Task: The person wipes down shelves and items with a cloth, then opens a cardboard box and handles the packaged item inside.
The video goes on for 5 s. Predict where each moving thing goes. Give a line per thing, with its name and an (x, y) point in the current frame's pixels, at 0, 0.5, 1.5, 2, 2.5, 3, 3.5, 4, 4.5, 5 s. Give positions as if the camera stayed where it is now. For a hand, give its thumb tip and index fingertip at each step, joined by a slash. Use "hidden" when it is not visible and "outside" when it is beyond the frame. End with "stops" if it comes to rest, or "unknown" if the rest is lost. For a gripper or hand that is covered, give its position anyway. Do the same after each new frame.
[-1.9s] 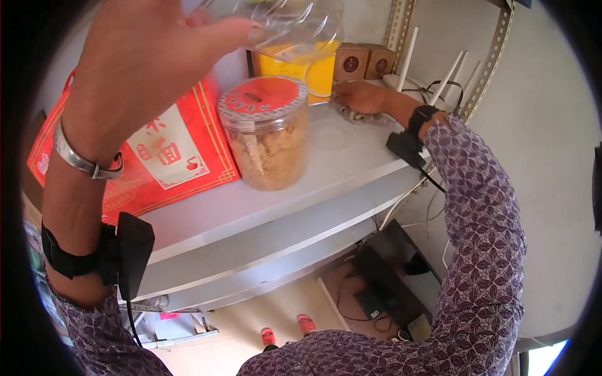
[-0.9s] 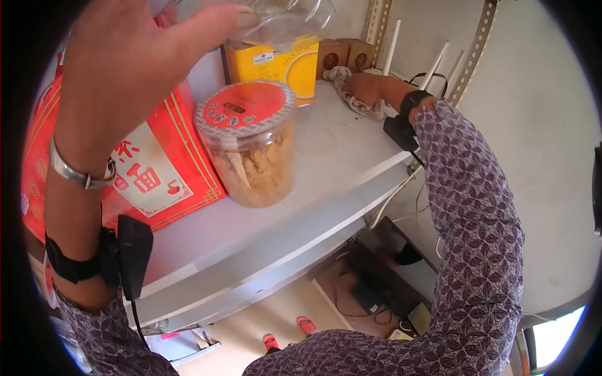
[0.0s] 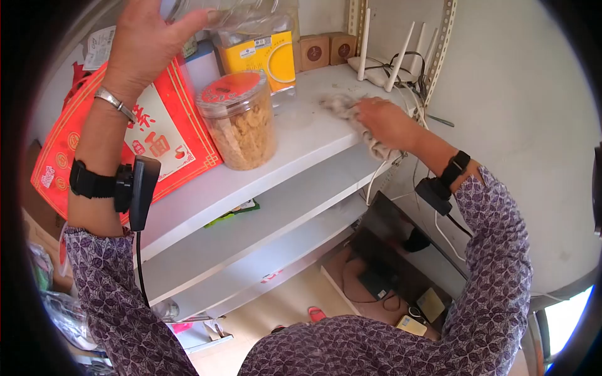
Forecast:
gray cleaning cloth: (357, 118) (384, 118) (384, 116) (383, 120) (383, 116) (383, 117) (383, 118) (356, 128) (346, 141) (336, 145)
clear plastic jar with white cap: (230, 13) (356, 42) (361, 71) (361, 71) (318, 58) (352, 44) (338, 47) stops
tall snack jar with red patterned lid: (238, 122) (238, 122) (238, 122) (238, 122) (238, 122) (238, 122) (238, 122) (244, 124) (323, 77) (330, 70)
left hand: (206, 16)/outside (342, 40)/outside (308, 131)/(299, 129) (349, 83)/(343, 78) (358, 69)/(346, 55) (343, 58)/(309, 26) (346, 80)/(316, 55) (245, 126)/(239, 86) (331, 91)/(328, 61) (333, 67)/(330, 42)
right hand: (363, 119)/(361, 113) (387, 113)/(390, 112) (387, 111)/(391, 111) (386, 111)/(391, 110) (387, 111)/(390, 111) (387, 111)/(390, 111) (389, 109)/(391, 112) (364, 128)/(368, 124) (355, 146)/(349, 134) (345, 144)/(342, 133)

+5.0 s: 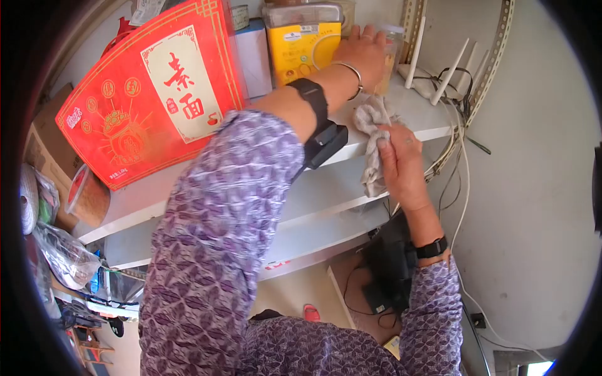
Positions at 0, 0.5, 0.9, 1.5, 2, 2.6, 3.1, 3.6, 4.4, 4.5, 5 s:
gray cleaning cloth: (373, 141) (350, 136) (346, 146) (331, 148) (320, 150) (370, 140) (237, 167) (135, 198) (340, 164) (316, 162) (130, 222)
large clear jar with yellow label and gold lid: (304, 45) (304, 45) (325, 46) (274, 54) (291, 53) (307, 35) (312, 56) stops
round plastic food tub with red lid label: (87, 196) (87, 196) (87, 196) (87, 196) (87, 196) (87, 196) (87, 196) (87, 196) (87, 196) (83, 197) (72, 226)
left hand: (384, 63)/(384, 38) (317, 63)/(280, 22) (350, 27)/outside unknown
right hand: (382, 142)/(381, 130) (336, 122)/(340, 118) (334, 129)/(336, 124) (316, 116)/(315, 115) (282, 137)/(278, 132) (382, 145)/(377, 130) (313, 163)/(310, 145) (142, 227)/(130, 209) (351, 135)/(357, 129) (325, 144)/(330, 132) (134, 225)/(122, 203)

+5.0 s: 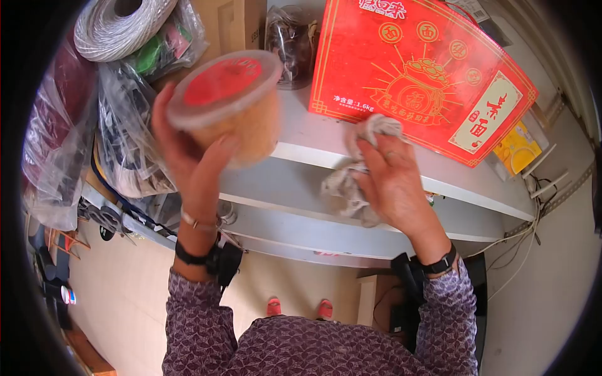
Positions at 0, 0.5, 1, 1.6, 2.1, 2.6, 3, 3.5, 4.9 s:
gray cleaning cloth: (359, 169) (275, 152) (243, 154) (178, 117) (348, 156) (458, 198) (461, 198) (463, 196) (490, 208)
round plastic food tub with red lid label: (229, 108) (200, 198) (205, 209) (181, 213) (198, 206) outside outside outside outside
left hand: (237, 133)/(171, 88) (194, 248)/(150, 179) (200, 250)/(163, 185) (174, 256)/(147, 193) (191, 249)/(162, 182) (254, 4)/outside unknown
right hand: (361, 175)/(364, 142) (237, 129)/(258, 101) (226, 150)/(224, 125) (190, 148)/(188, 132) (359, 165)/(362, 142) (474, 190)/(480, 179) (475, 191)/(481, 179) (474, 192)/(483, 179) (499, 204)/(509, 194)

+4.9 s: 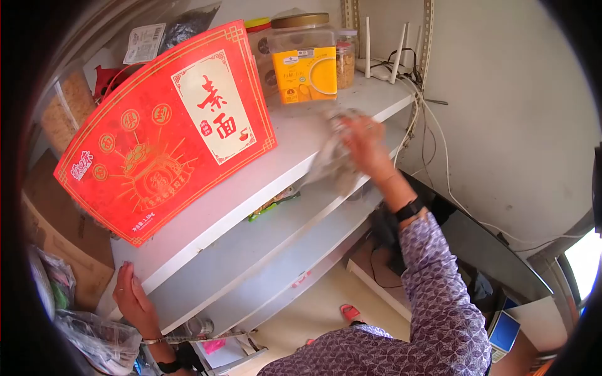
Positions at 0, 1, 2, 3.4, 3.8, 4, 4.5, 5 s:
gray cleaning cloth: (336, 150) (141, 281) (152, 297) (128, 308) (131, 308) (131, 307) (177, 328) (176, 332)
tall snack jar with red patterned lid: (345, 64) (345, 64) (351, 68) (170, 6) (177, 12) (121, 61) hidden hidden
left hand: (132, 281)/(128, 266) (133, 282)/(121, 280) (120, 282)/(122, 291) (101, 303)/(92, 296) (101, 302)/(94, 294) (111, 299)/(101, 289) (154, 322)/(145, 318) (152, 308)/(147, 299)
right hand: (342, 137)/(341, 119) (352, 64)/(367, 36) (350, 59)/(352, 43) outside (180, 0)/outside (155, 118)/(157, 64) (194, 209)/(182, 195) (201, 203)/(195, 186)

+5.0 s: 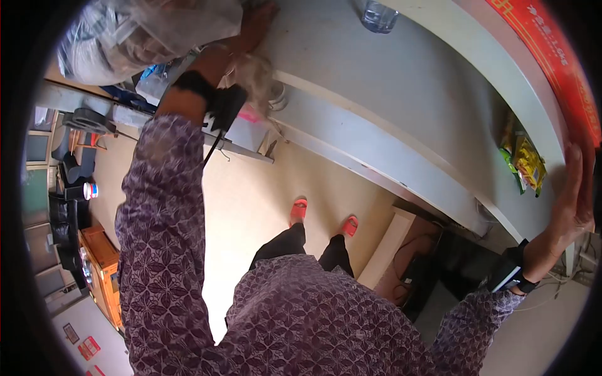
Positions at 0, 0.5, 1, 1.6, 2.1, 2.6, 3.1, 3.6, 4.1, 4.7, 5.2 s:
gray cleaning cloth: (252, 80) (282, 83) (259, 40) (280, 34) (297, 30) (255, 20) (342, 38) (371, 98) (343, 51) (344, 23) (387, 52)
small clear bluish bottle: (379, 16) (379, 16) (379, 16) (379, 16) (379, 16) (379, 16) (379, 16) (408, 37) hidden hidden hidden
left hand: (264, 32)/(272, 18) (301, 28)/(311, 15) (275, 15)/(294, 5) outside (327, 13)/(343, 6) (249, 12)/outside (337, 80)/(367, 66) (410, 67)/(415, 58) (379, 19)/(388, 9) (391, 1)/outside (384, 82)/(403, 76)
right hand: (575, 152)/(583, 137) (575, 156)/(581, 137) (566, 182)/(571, 165) (558, 201)/(564, 185) (554, 214)/(561, 200) (554, 218)/(559, 204) (557, 230)/(563, 217) (554, 231)/(560, 219) (558, 224)/(562, 212) (567, 215)/(570, 203) (574, 162)/(572, 150)

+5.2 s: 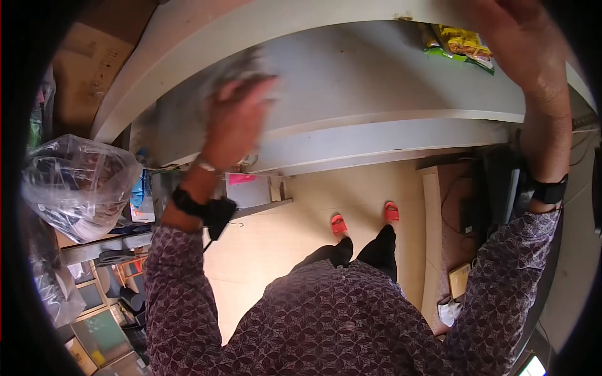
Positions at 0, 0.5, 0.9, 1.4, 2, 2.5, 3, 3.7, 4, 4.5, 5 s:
gray cleaning cloth: (240, 80) (229, 111) (209, 131) (191, 148) (346, 100) (210, 143) (220, 195) (297, 191) (281, 143) (516, 112) (311, 148)
left hand: (259, 101)/(269, 82) (286, 109)/(292, 86) (230, 153)/(223, 127) (226, 149)/(205, 140) (376, 133)/(391, 127) (211, 162)/(219, 153) (179, 209)/(184, 176) (271, 188)/(284, 164) (202, 126)/(200, 110) (216, 118)/(215, 102) (215, 120)/(218, 103)
right hand: outside outside outside outside outside outside (330, 182)/(320, 168) (288, 224)/(301, 167) (286, 171)/(265, 143) (505, 112)/(514, 106) (338, 135)/(342, 136)

